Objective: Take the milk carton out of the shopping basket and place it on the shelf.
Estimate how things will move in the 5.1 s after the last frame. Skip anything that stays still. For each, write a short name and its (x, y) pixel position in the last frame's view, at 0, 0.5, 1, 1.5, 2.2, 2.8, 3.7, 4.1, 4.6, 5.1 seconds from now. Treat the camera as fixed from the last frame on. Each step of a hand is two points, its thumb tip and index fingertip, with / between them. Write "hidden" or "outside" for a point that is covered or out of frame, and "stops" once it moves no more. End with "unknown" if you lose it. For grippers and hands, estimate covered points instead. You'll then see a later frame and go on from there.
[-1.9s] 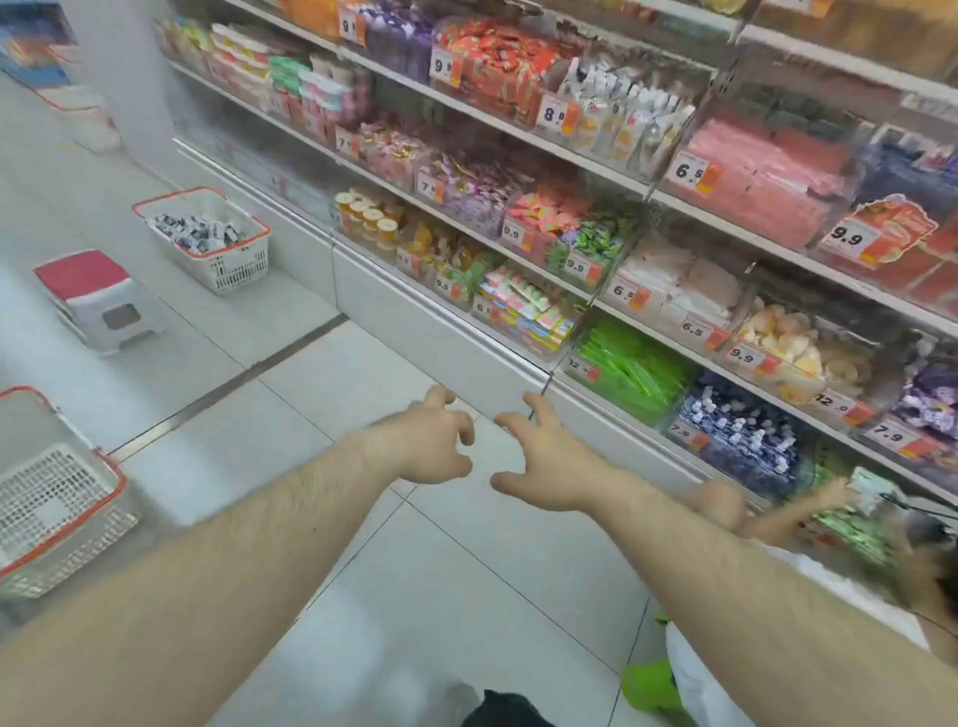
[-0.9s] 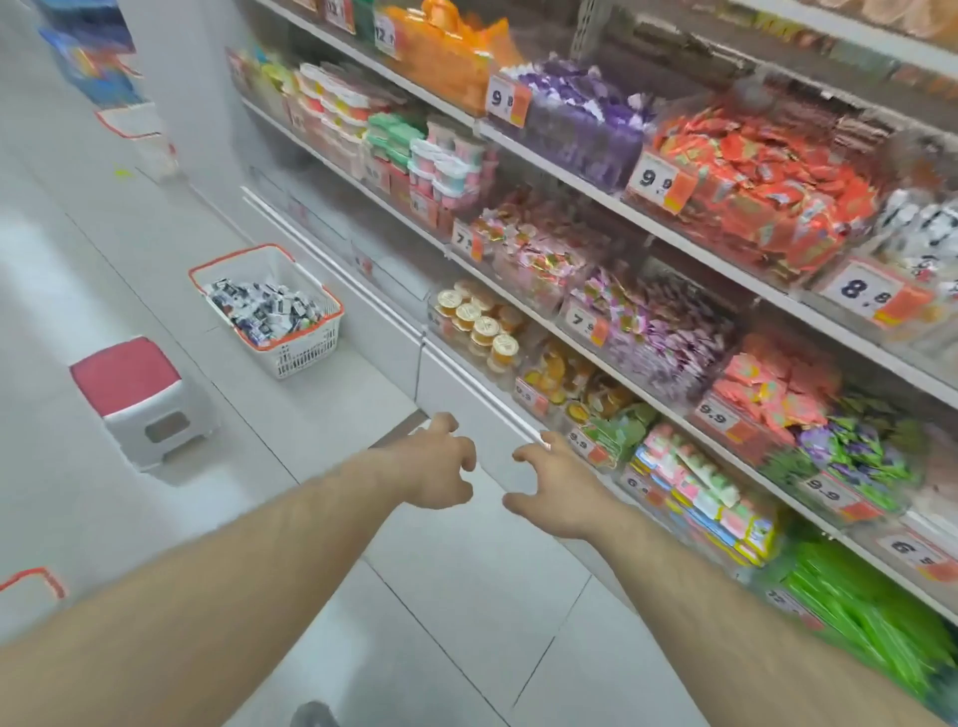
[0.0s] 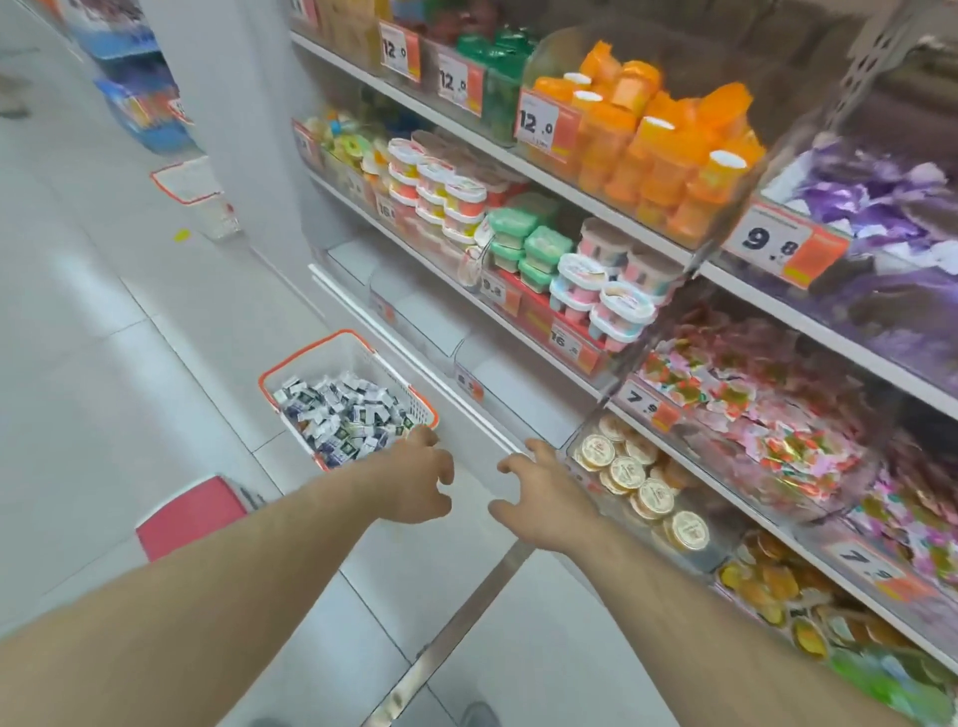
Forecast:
white and purple milk carton: hidden hidden hidden hidden (359, 416) (359, 416) (352, 408) (356, 395) (359, 386) (408, 373)
white and purple milk carton: hidden hidden hidden hidden hidden hidden (329, 378) (328, 374) (332, 377) (376, 373)
left hand: (448, 495)/(451, 470) (299, 400)/(320, 392) (299, 314)/(313, 316) (341, 326)/(350, 330) (360, 386)/(364, 389) (322, 399)/(338, 398) (332, 370)/(341, 361) (341, 369)/(344, 367) (359, 389)/(368, 381) (404, 379)/(417, 367)
right hand: (492, 500)/(500, 463) (341, 413)/(367, 390) (341, 332)/(362, 325) (347, 348)/(364, 349) (374, 399)/(384, 400) (356, 420)/(357, 425) (355, 411)/(360, 412) (357, 391)/(365, 385) (358, 386)/(367, 375) (474, 395)/(498, 384)

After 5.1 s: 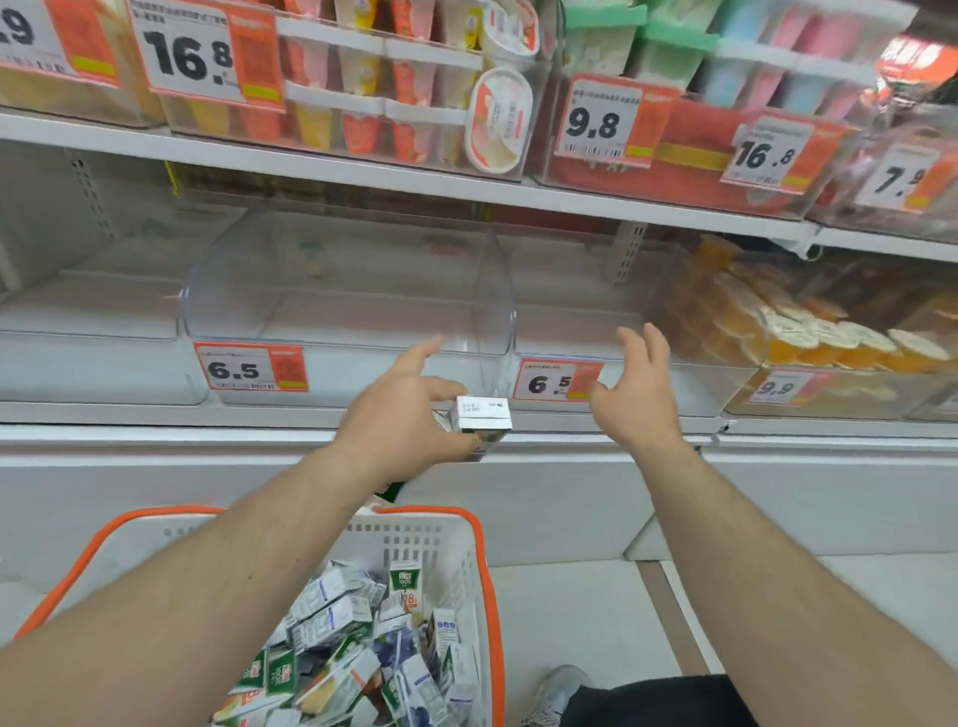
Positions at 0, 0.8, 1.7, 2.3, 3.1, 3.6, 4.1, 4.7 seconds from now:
white and purple milk carton: (479, 424) (463, 429) (412, 430) (227, 470) (213, 500) (56, 452) (3, 455) outside
white and purple milk carton: (389, 492) (383, 472) (318, 500) (104, 556) (84, 588) outside outside outside
clear plastic shelf bin: (352, 312) (352, 312) (352, 312) (364, 303) (363, 336) (350, 325) stops
left hand: (484, 440)/(480, 402) (466, 431)/(468, 395) (413, 432)/(408, 388) (231, 480)/(246, 436) (215, 509)/(236, 454) (58, 459)/(68, 408) (13, 463)/(19, 416) outside/(0, 422)
right hand: (597, 381)/(618, 336) (629, 371)/(614, 371) (556, 360)/(545, 330) (368, 346)/(380, 352) (363, 385)/(374, 395) (98, 306)/(115, 293) (61, 346)/(67, 358) (18, 370)/(13, 383)

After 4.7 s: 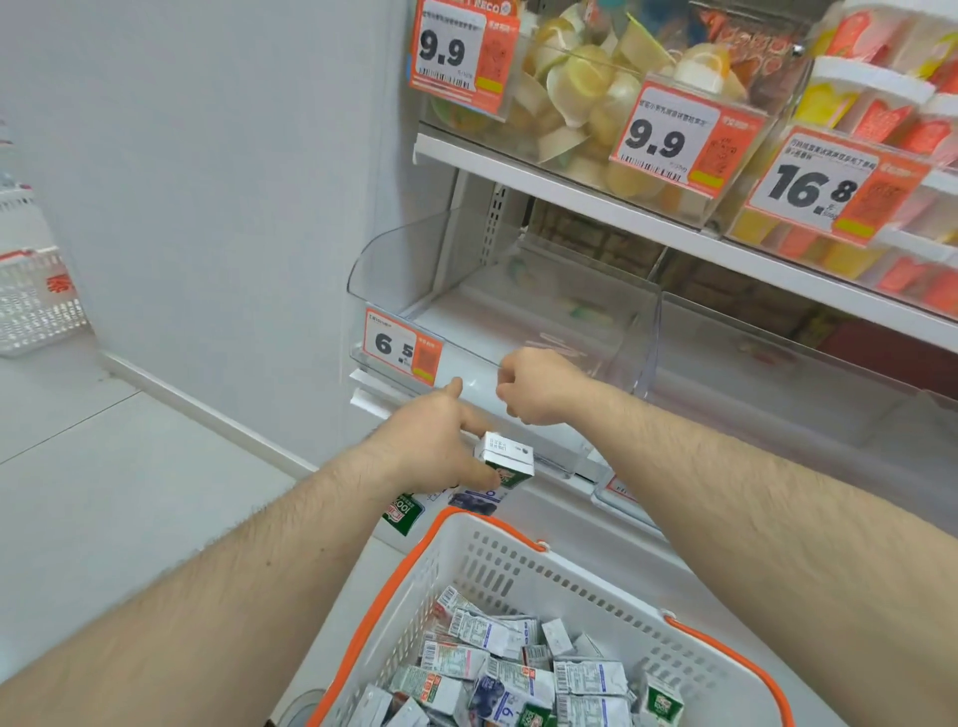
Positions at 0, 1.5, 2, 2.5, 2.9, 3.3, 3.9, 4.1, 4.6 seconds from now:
white and purple milk carton: (498, 469) outside outside outside outside outside outside stops
white and purple milk carton: (403, 511) (875, 720) outside (930, 725) (936, 720) outside outside outside outside
clear plastic shelf bin: (501, 322) (427, 312) stops
left hand: (496, 482)/(521, 436) outside outside outside outside outside outside outside outside
right hand: (505, 386)/(503, 395) (924, 586)/(910, 576) outside outside outside outside outside outside outside

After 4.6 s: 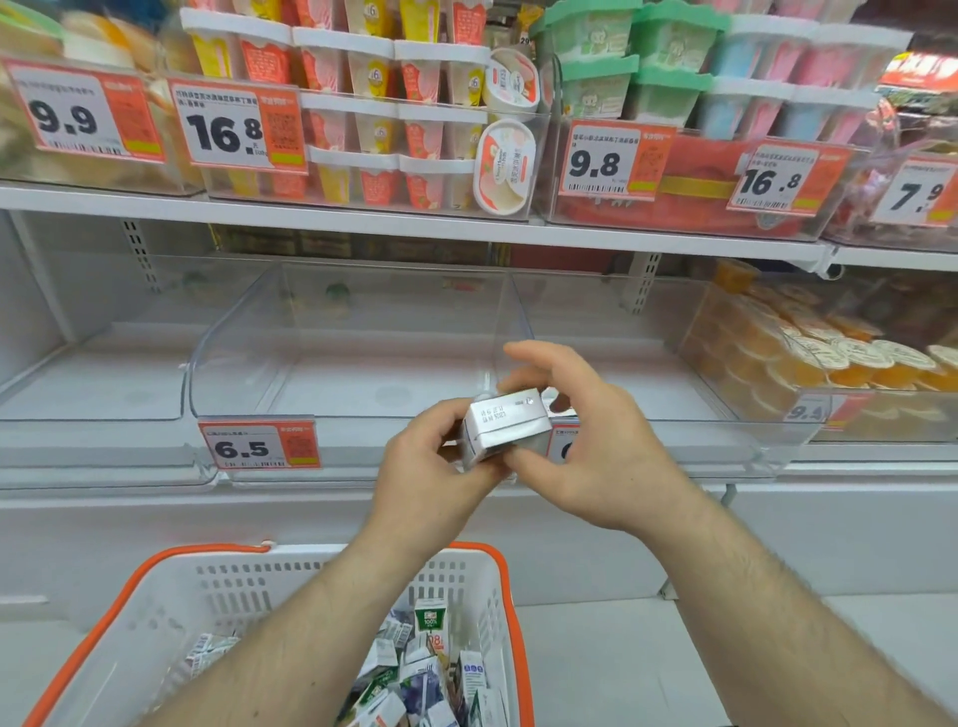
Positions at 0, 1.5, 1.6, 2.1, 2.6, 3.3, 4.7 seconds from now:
white and purple milk carton: (504, 424) (607, 417) stops
left hand: (517, 456)/(505, 407) (549, 431)/(550, 422) (549, 430)/(550, 421) (549, 430)/(550, 423) (546, 419)/(549, 405) (367, 563)/(371, 543) (255, 591)/(271, 604)
right hand: (505, 447)/(497, 350) (568, 376)/(567, 402) (566, 383)/(570, 407) (563, 367)/(571, 407) (579, 346)/(573, 399) (400, 528)/(436, 561) (350, 612)/(342, 520)

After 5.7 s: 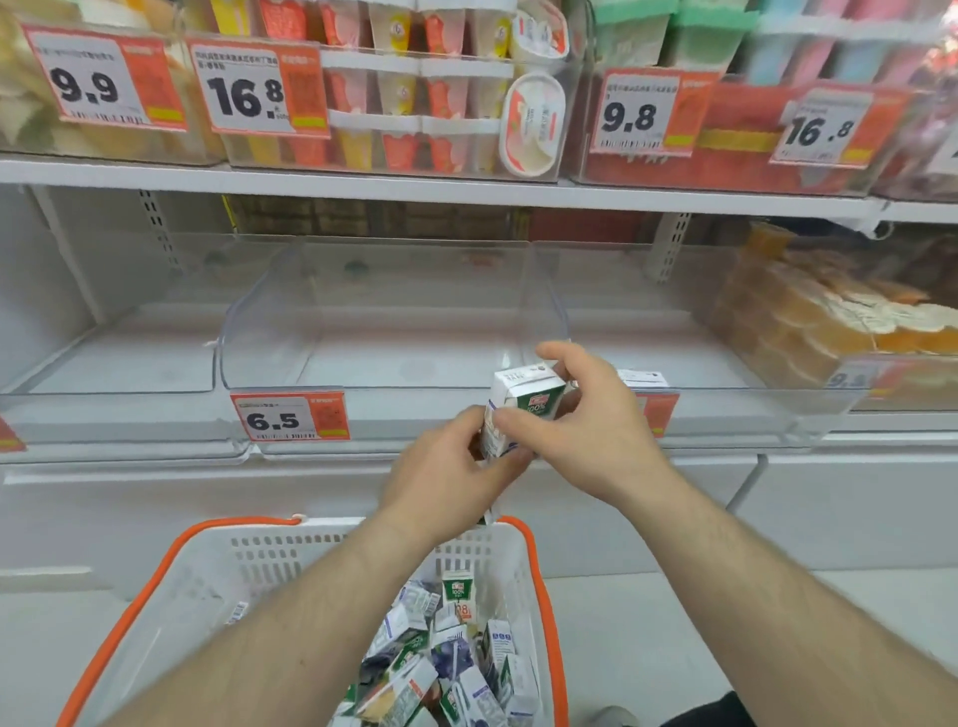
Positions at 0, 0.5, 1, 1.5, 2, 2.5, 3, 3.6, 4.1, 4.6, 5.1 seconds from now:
white and purple milk carton: (522, 402) (718, 323) (678, 403) stops
white and purple milk carton: (489, 447) hidden hidden hidden (547, 469) (572, 401) (754, 321) (716, 413) (720, 411) stops
left hand: (531, 442)/(501, 439) (579, 430)/(595, 356) (576, 430)/(584, 367) (575, 431)/(575, 341) (526, 370)/(544, 395) (580, 428)/(574, 386) (608, 441)/(601, 345) (582, 445)/(595, 358) (557, 465)/(558, 367) (378, 626)/(389, 602) outside/(389, 714)
right hand: (494, 413)/(527, 348) (718, 308)/(748, 281) (667, 366)/(662, 365) (670, 334)/(673, 377) (530, 464)/(536, 427) (578, 426)/(571, 368) (750, 310)/(778, 274) (718, 360)/(710, 353) (694, 355)/(704, 348) (451, 613)/(449, 601) (511, 668)/(480, 641)

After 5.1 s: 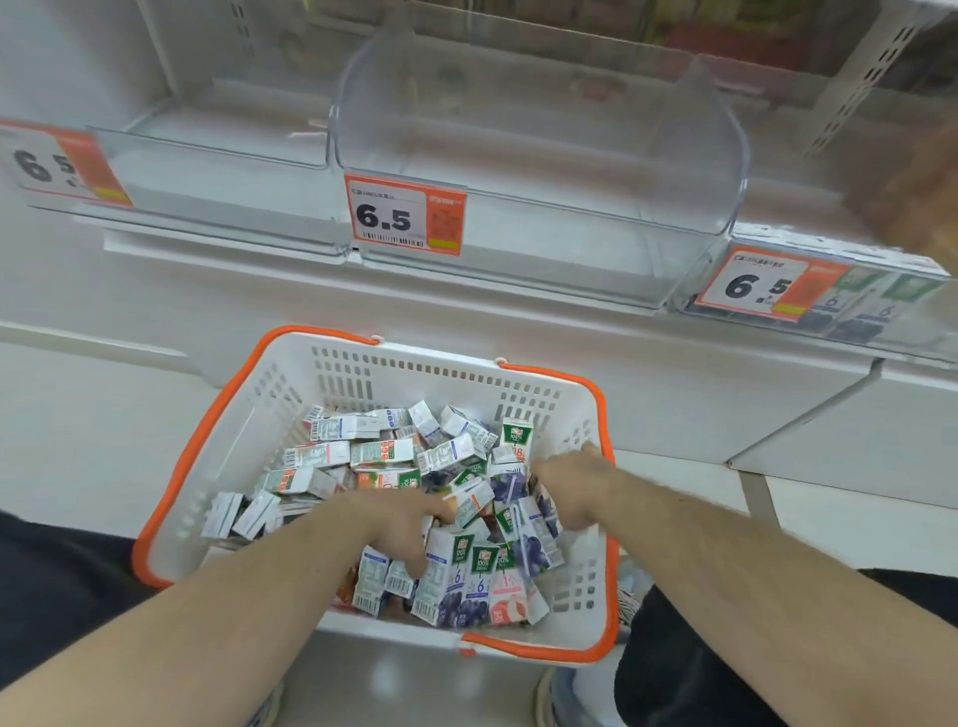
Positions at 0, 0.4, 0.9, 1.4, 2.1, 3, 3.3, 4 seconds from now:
white and purple milk carton: hidden (556, 432) (553, 400) (591, 339) (730, 261) outside (948, 310) hidden
white and purple milk carton: hidden (426, 529) (448, 439) (491, 420) (582, 380) (626, 327) (625, 325) (724, 345)
left hand: (420, 571)/(453, 516) (427, 560)/(451, 498) (428, 439)/(444, 375) (600, 412)/(588, 343) (676, 332)/(726, 299) (715, 322)/(793, 225) (716, 322)/(794, 224) (732, 219)/(727, 236)
right hand: (568, 504)/(539, 478) (576, 454)/(542, 373) (564, 427)/(554, 342) (548, 343)/(593, 260) (659, 310)/(701, 191) outside outside/(950, 270) (804, 251)/(794, 245)

